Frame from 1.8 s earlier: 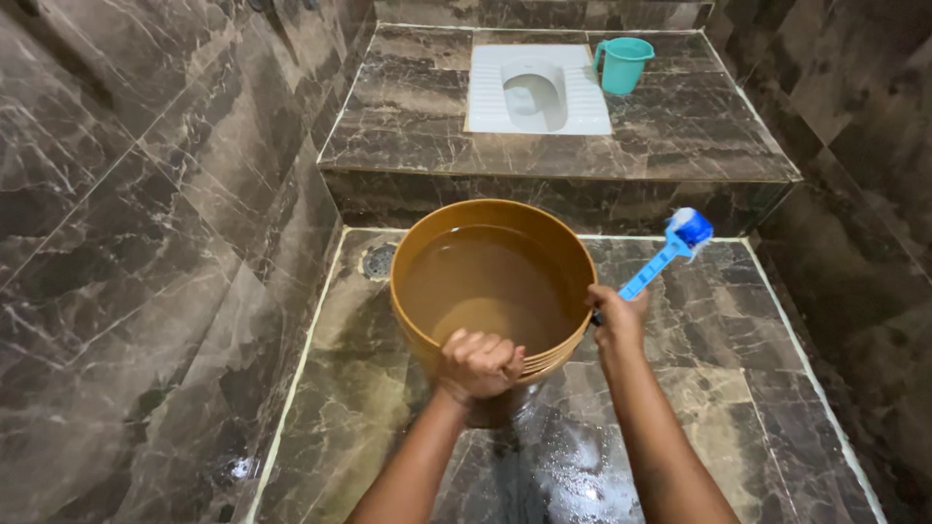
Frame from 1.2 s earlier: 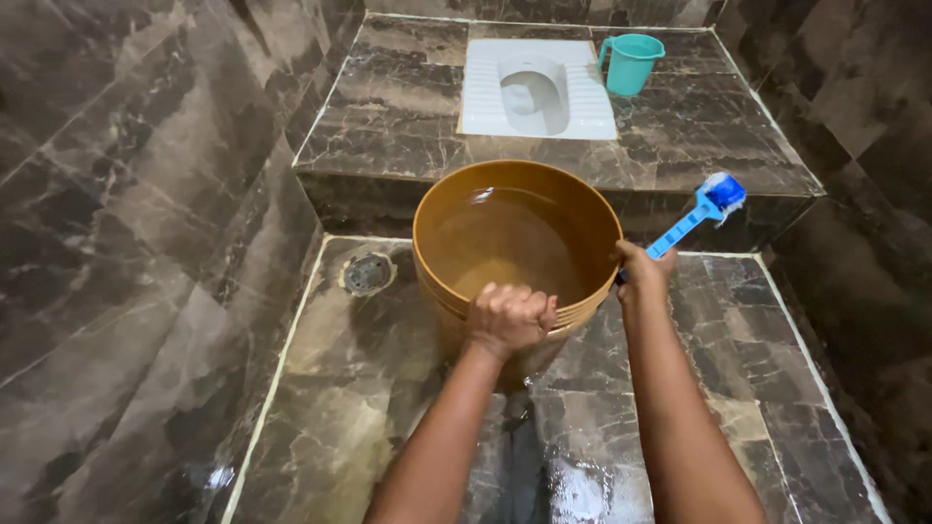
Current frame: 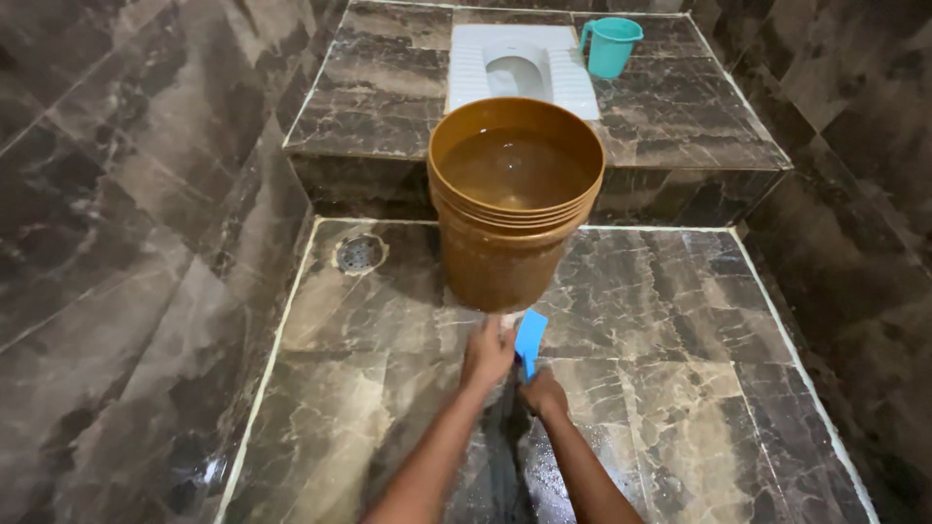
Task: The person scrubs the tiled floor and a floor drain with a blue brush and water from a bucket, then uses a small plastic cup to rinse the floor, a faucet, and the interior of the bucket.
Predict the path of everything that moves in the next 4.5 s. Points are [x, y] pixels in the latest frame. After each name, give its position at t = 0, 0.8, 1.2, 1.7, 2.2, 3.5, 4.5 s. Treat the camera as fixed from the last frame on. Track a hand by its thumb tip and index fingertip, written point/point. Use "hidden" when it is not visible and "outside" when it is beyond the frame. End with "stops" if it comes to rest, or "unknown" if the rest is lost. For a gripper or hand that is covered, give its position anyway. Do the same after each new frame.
blue scrub brush: [529, 354] [481, 350] [439, 356] [405, 354] [373, 365] [396, 368] [427, 399]
left hand: [510, 334]/[499, 319] [472, 386]/[484, 392] [449, 393]/[458, 402] [420, 396]/[429, 407] [389, 403]/[401, 417] [413, 414]/[428, 419] [458, 436]/[451, 424]
right hand: [525, 387]/[538, 384] [464, 369]/[477, 369] [427, 381]/[439, 369] [397, 364]/[407, 358] [365, 383]/[376, 381] [392, 381]/[405, 373] [425, 414]/[433, 396]

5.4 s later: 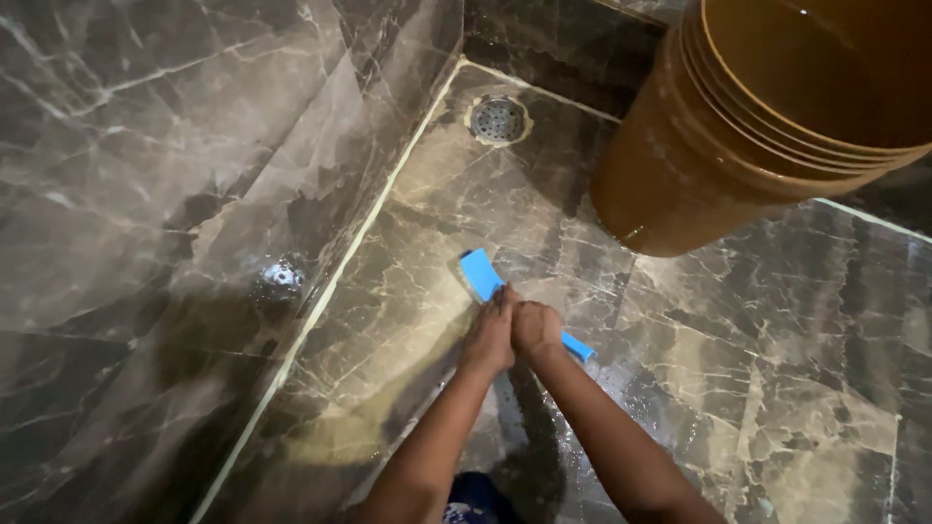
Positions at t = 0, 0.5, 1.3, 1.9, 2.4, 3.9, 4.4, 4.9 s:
blue scrub brush: [510, 306] [507, 295] [484, 295] [478, 250] [450, 297] [424, 239] [395, 261] [401, 239]
left hand: [505, 351]/[505, 284] [491, 334]/[506, 273] [473, 338]/[473, 271] [461, 292]/[464, 230] [443, 347]/[435, 275] [423, 262]/[429, 233] [392, 273]/[397, 252] [400, 236]/[409, 217]
right hand: [519, 332]/[518, 321] [512, 316]/[518, 301] [483, 311]/[490, 302] [481, 266]/[484, 257] [467, 331]/[477, 305] [418, 259]/[436, 267] [387, 283]/[386, 296] [391, 260]/[391, 270]

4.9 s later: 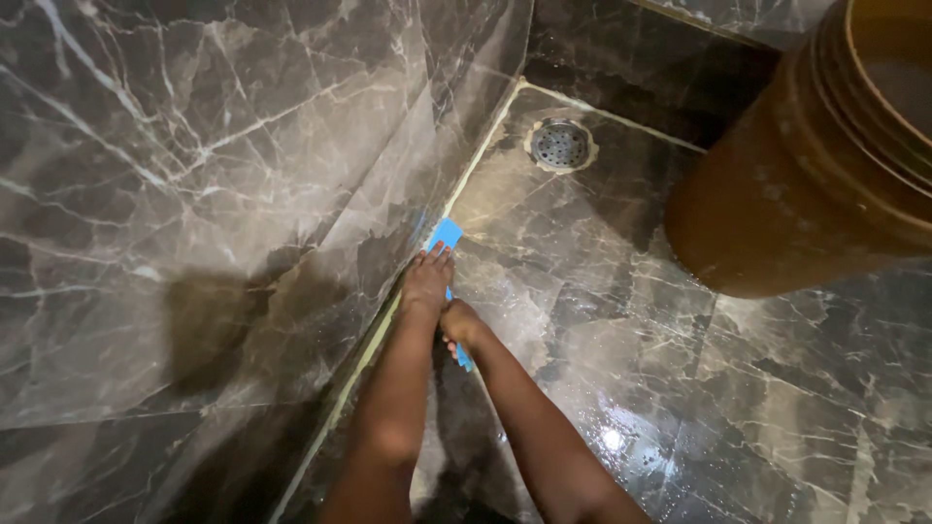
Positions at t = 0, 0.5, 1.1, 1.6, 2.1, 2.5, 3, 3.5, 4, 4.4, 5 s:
blue scrub brush: [444, 285] [424, 325] [447, 263] [457, 299] [491, 320] [493, 301] [560, 327] [549, 269] [575, 329] [574, 313] [573, 311]
left hand: [441, 279]/[449, 258] [421, 343]/[423, 310] [439, 261]/[450, 239] [445, 313]/[454, 285] [478, 326]/[494, 300] [492, 314]/[493, 280] [553, 346]/[558, 309] [536, 280]/[545, 252] [548, 361]/[558, 315] [569, 327]/[575, 298] [565, 327]/[574, 304]
right hand: [437, 311]/[438, 321] [419, 374]/[422, 377] [437, 281]/[438, 301] [443, 332]/[447, 341] [490, 338]/[493, 356] [493, 325]/[503, 329] [556, 370]/[563, 366] [553, 292]/[565, 292] [567, 382]/[583, 363] [555, 355]/[573, 335] [556, 358]/[575, 332]

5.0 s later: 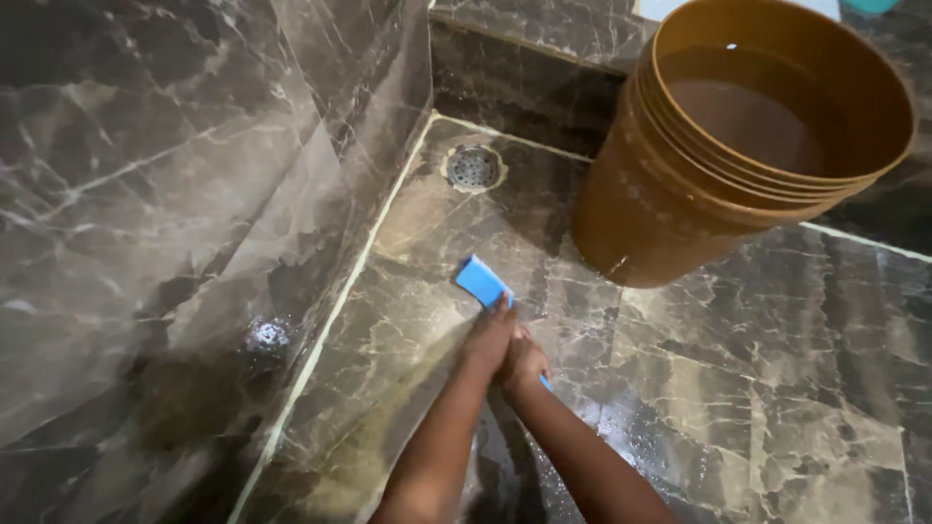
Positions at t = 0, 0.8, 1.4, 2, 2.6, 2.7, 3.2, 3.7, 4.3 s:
blue scrub brush: [507, 313] [519, 294] [532, 316] [539, 302] [529, 306] [535, 310] [558, 333] [552, 327] [540, 326]
left hand: [502, 330]/[509, 307] [517, 308]/[523, 281] [525, 334]/[536, 310] [535, 320]/[545, 293] [527, 323]/[540, 302] [529, 328]/[540, 310] [558, 386]/[565, 376] [548, 366]/[562, 385] [537, 366]/[550, 383]
right hand: [495, 360]/[510, 333] [506, 336]/[523, 304] [520, 371]/[533, 330] [527, 350]/[544, 308] [514, 376]/[532, 328] [521, 389]/[541, 333] [546, 354]/[560, 359] [539, 331]/[551, 341] [525, 342]/[540, 346]

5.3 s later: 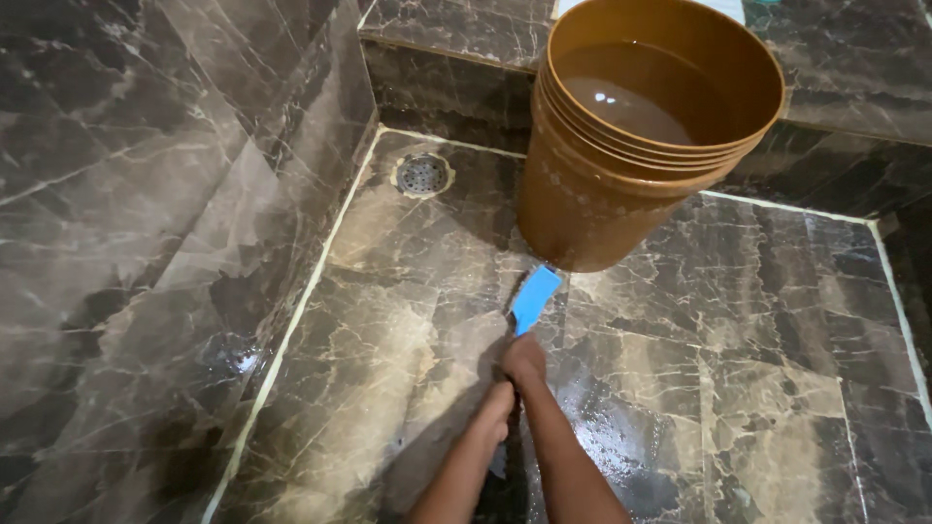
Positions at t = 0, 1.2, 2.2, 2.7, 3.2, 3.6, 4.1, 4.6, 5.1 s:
blue scrub brush: [523, 327] [486, 325] [471, 308] [461, 313] [447, 316] [434, 302] [400, 253] [392, 224] [401, 242]
left hand: [505, 369]/[514, 384] [492, 369]/[496, 384] [479, 361]/[487, 356] [473, 351]/[473, 342] [442, 340]/[437, 310] [392, 315]/[373, 279] [392, 268]/[375, 232] [393, 281]/[382, 229] [407, 293]/[398, 244]
right hand: [508, 343]/[523, 346] [477, 343]/[489, 336] [465, 356]/[487, 317] [455, 348]/[476, 320] [466, 339]/[463, 331] [448, 326]/[448, 318] [416, 280]/[417, 266] [400, 259]/[414, 251] [410, 260]/[429, 272]

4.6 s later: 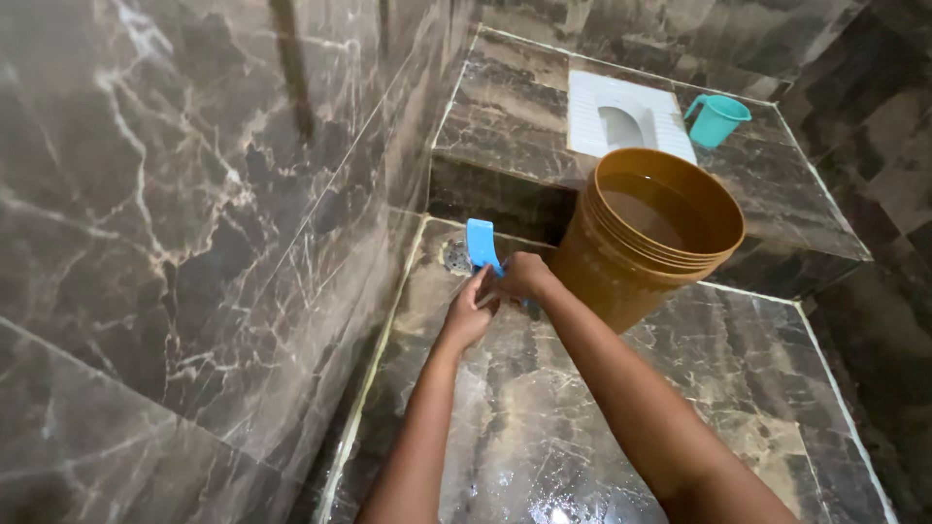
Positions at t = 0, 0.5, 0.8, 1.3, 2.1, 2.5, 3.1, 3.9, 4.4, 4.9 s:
blue scrub brush: [492, 262] [505, 274] [498, 289] [494, 299] [476, 278] [482, 293] [493, 276] [492, 271] [485, 294] [480, 285]
left hand: [497, 303]/[489, 264] [512, 311]/[503, 276] [511, 331]/[505, 297] [504, 346]/[499, 306] [474, 293]/[478, 264] [477, 319]/[484, 288] [492, 296]/[497, 279] [497, 286]/[494, 267] [472, 327]/[473, 289] [471, 306]/[480, 272]
right hand: [498, 287]/[505, 283] [512, 288]/[524, 298] [522, 311]/[525, 304] [515, 320]/[514, 314] [495, 295]/[492, 287] [502, 313]/[496, 294] [512, 292]/[512, 280] [501, 298]/[508, 278] [506, 330]/[507, 333] [495, 315]/[501, 300]

